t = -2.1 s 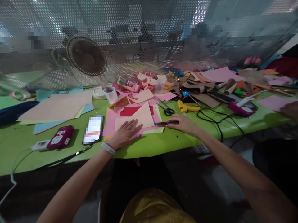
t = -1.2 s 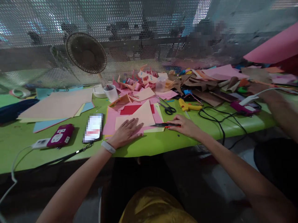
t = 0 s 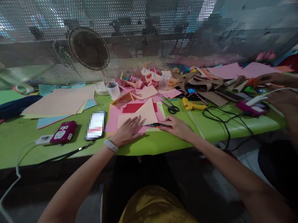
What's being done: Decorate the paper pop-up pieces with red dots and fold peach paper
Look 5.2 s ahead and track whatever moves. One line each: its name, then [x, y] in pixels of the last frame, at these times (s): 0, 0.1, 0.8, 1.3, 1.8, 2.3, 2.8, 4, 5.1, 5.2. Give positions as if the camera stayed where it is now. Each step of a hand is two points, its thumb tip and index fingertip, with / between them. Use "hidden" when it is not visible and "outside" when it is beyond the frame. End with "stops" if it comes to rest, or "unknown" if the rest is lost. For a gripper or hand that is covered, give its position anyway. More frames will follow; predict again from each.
orange and black utility knife: [158, 125] [157, 125] [154, 128] [160, 125] [163, 122] [154, 124] [150, 126] [144, 128] [135, 134] [141, 127]
left hand: [145, 135]/[144, 119] [144, 136]/[143, 119] [144, 135]/[143, 118] [145, 134]/[144, 119] [136, 135]/[137, 119] [135, 138]/[137, 122] [135, 139]/[136, 121] [128, 123]/[130, 121] stops
right hand: [161, 128]/[158, 122] [160, 129]/[157, 123] [157, 131]/[155, 126] [163, 128]/[162, 124] [163, 126]/[162, 122] [154, 128]/[152, 122] [153, 130]/[150, 124] [148, 131]/[146, 126] [142, 137]/[140, 132] [148, 131]/[146, 125]

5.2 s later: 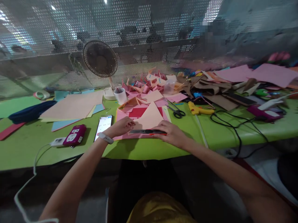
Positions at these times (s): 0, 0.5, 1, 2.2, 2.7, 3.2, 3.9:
orange and black utility knife: [149, 132] [179, 110] [189, 115] stops
peach paper triangle: [151, 117] [151, 118] [149, 117] [150, 117] [150, 116] [148, 102] [150, 110]
left hand: [134, 126]/[136, 125] [135, 130]/[136, 121] [135, 130]/[137, 121] [145, 119]/[144, 113] [146, 114]/[141, 106] [142, 105]/[142, 109] [136, 120]/[143, 115]
right hand: [154, 136]/[152, 130] [182, 115]/[183, 113] [154, 121]/[153, 114] [158, 109]/[159, 106] [155, 107]/[156, 106] [166, 91]/[166, 93] [170, 110]/[164, 111]

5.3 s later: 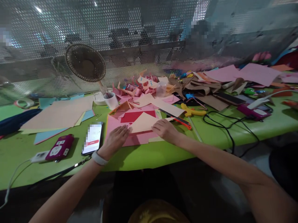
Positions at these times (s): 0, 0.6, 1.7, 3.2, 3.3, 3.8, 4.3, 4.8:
left hand: [124, 134]/[132, 130] [143, 133]/[143, 132] [141, 131]/[133, 134] [153, 147]/[149, 128] [154, 149]/[150, 128] unknown
right hand: [155, 128]/[152, 128] [155, 131]/[154, 131] [157, 130]/[158, 130] [149, 129]/[153, 131] [149, 129]/[153, 131] [149, 130]/[154, 130] [158, 129]/[160, 129] [163, 128]/[166, 127]

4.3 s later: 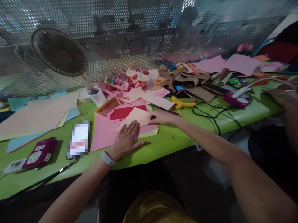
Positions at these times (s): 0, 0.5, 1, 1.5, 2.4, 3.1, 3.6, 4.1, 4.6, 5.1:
left hand: [145, 143]/[140, 124] [144, 142]/[142, 125] [144, 142]/[142, 125] [144, 142]/[142, 125] [144, 143]/[142, 126] [135, 145]/[133, 127] [125, 148]/[121, 130] [135, 128]/[135, 124] [134, 125]/[134, 125] [133, 127]/[136, 126]
right hand: [149, 124]/[151, 124] [154, 122]/[157, 121] [159, 113]/[159, 111] [141, 139]/[141, 121] [136, 137]/[138, 121] [141, 137]/[143, 119] [152, 132]/[153, 117] [146, 125]/[145, 122] [147, 122]/[147, 122] [146, 123]/[144, 124]

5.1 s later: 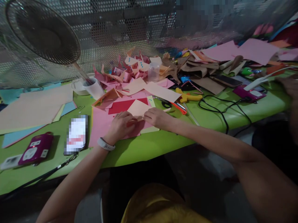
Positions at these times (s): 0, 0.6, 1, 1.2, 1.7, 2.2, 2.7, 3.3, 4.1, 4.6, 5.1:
left hand: [134, 123]/[136, 121] [134, 118]/[136, 119] [134, 118]/[131, 121] [127, 120]/[125, 122] [132, 121]/[131, 111] [146, 128]/[142, 113] [147, 128]/[142, 113] [145, 128]/[142, 115] stops
right hand: [147, 118]/[145, 118] [143, 119]/[144, 117] [143, 117]/[146, 116] [143, 117]/[146, 116] [143, 117]/[146, 117] [145, 117]/[149, 118] [153, 115]/[156, 115] [144, 121]/[144, 110] [142, 132]/[142, 117] [141, 131]/[141, 116] [144, 132]/[144, 114]

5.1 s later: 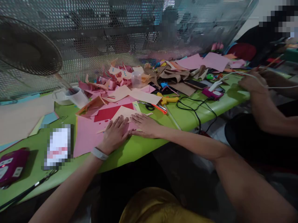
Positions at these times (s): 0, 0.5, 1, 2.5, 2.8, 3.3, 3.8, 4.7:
left hand: [131, 130]/[128, 118] [132, 130]/[128, 118] [130, 131]/[126, 118] [120, 142]/[112, 125] [118, 141]/[113, 126] [126, 125]/[124, 116] [120, 120]/[128, 116] [122, 122]/[126, 121]
right hand: [130, 134]/[130, 118] [141, 125]/[143, 113] [128, 135]/[127, 118] [124, 135]/[125, 118] [141, 125]/[140, 113] [138, 119]/[140, 118] [134, 118]/[134, 113] [130, 119]/[125, 119]

